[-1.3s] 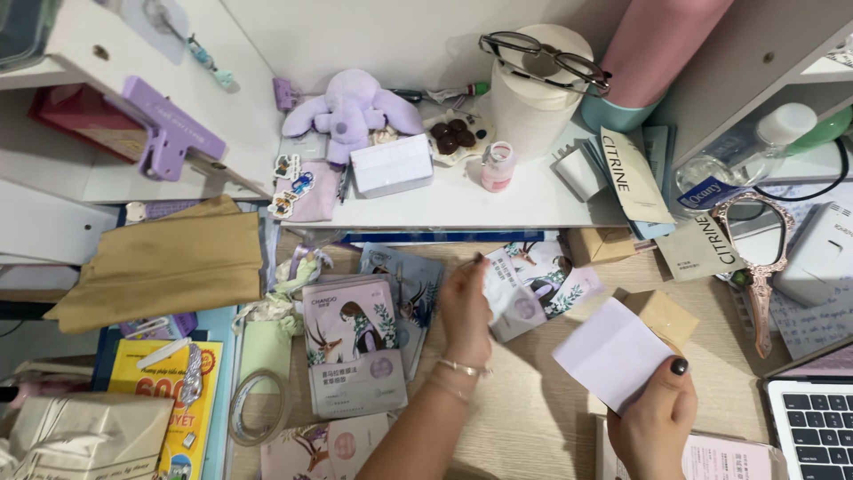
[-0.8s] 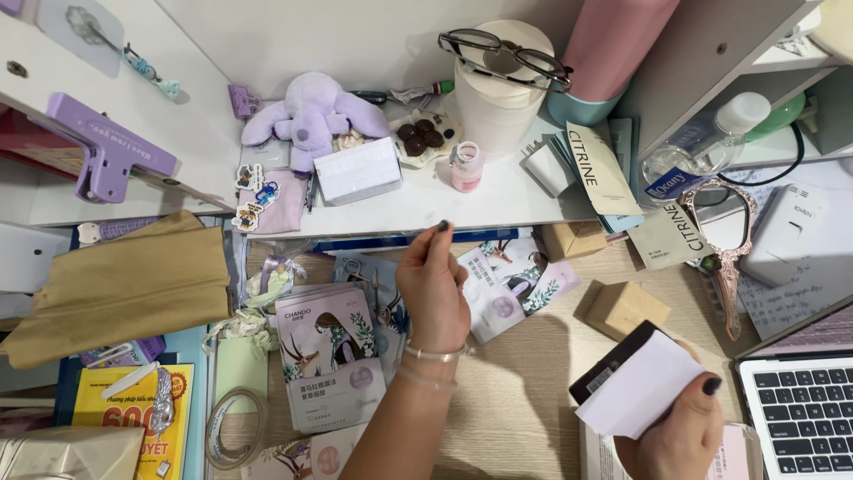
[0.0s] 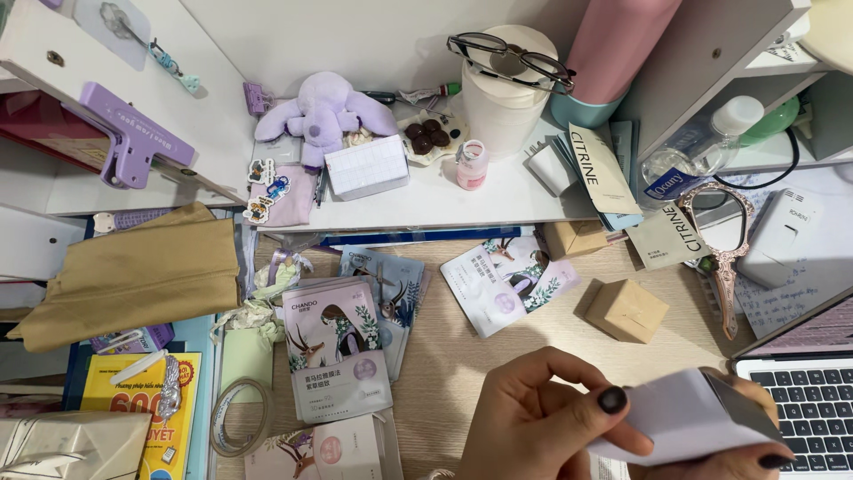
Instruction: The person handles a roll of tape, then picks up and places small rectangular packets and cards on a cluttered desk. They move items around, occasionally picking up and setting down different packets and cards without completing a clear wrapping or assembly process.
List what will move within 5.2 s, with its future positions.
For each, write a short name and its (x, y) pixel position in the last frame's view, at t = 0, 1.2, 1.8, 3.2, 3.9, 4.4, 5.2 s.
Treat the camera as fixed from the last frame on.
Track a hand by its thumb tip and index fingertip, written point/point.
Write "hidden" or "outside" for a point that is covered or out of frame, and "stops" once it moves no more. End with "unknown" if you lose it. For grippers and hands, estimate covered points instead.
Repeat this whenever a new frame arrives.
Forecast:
small box wrapped in lilac and pale green paper: (686, 416) (622, 411) (548, 407) (640, 401) (656, 468) (590, 435) (586, 397)
left hand: (614, 397)/(607, 397) (564, 395)/(578, 378) (508, 380)/(517, 331) (453, 270)/(439, 254) outside/(585, 440) (520, 448)/(539, 450) (531, 402)/(531, 375)
right hand: (779, 442)/(713, 384) (674, 387)/(648, 368) (579, 363)/(530, 339) (679, 410)/(642, 344) (687, 452)/(654, 385) (602, 442)/(573, 395) (582, 410)/(583, 372)

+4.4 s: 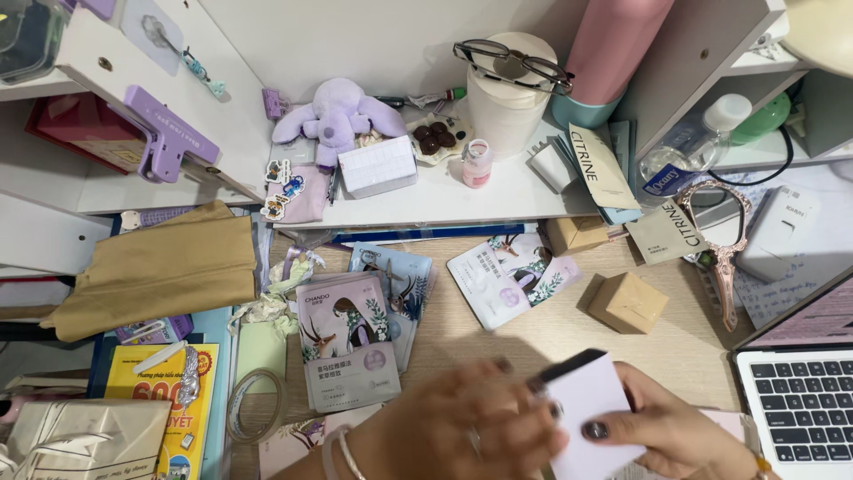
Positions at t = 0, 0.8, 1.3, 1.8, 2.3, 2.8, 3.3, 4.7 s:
small box wrapped in lilac and pale green paper: (588, 413) (585, 381) (574, 372) (586, 363) (607, 363) (624, 359) (639, 375) (617, 377)
left hand: (521, 418)/(538, 416) (531, 382)/(531, 357) (524, 372)/(523, 350) (427, 246)/(431, 255) (514, 296)/(509, 302) (578, 357)/(565, 363) (601, 365)/(554, 353) (564, 377)/(557, 348)
right hand: (600, 424)/(573, 384) (581, 396)/(583, 362) (566, 370)/(555, 352) (584, 355)/(575, 343) (607, 356)/(598, 339) (617, 358)/(608, 340) (646, 379)/(652, 352) (609, 377)/(607, 348)

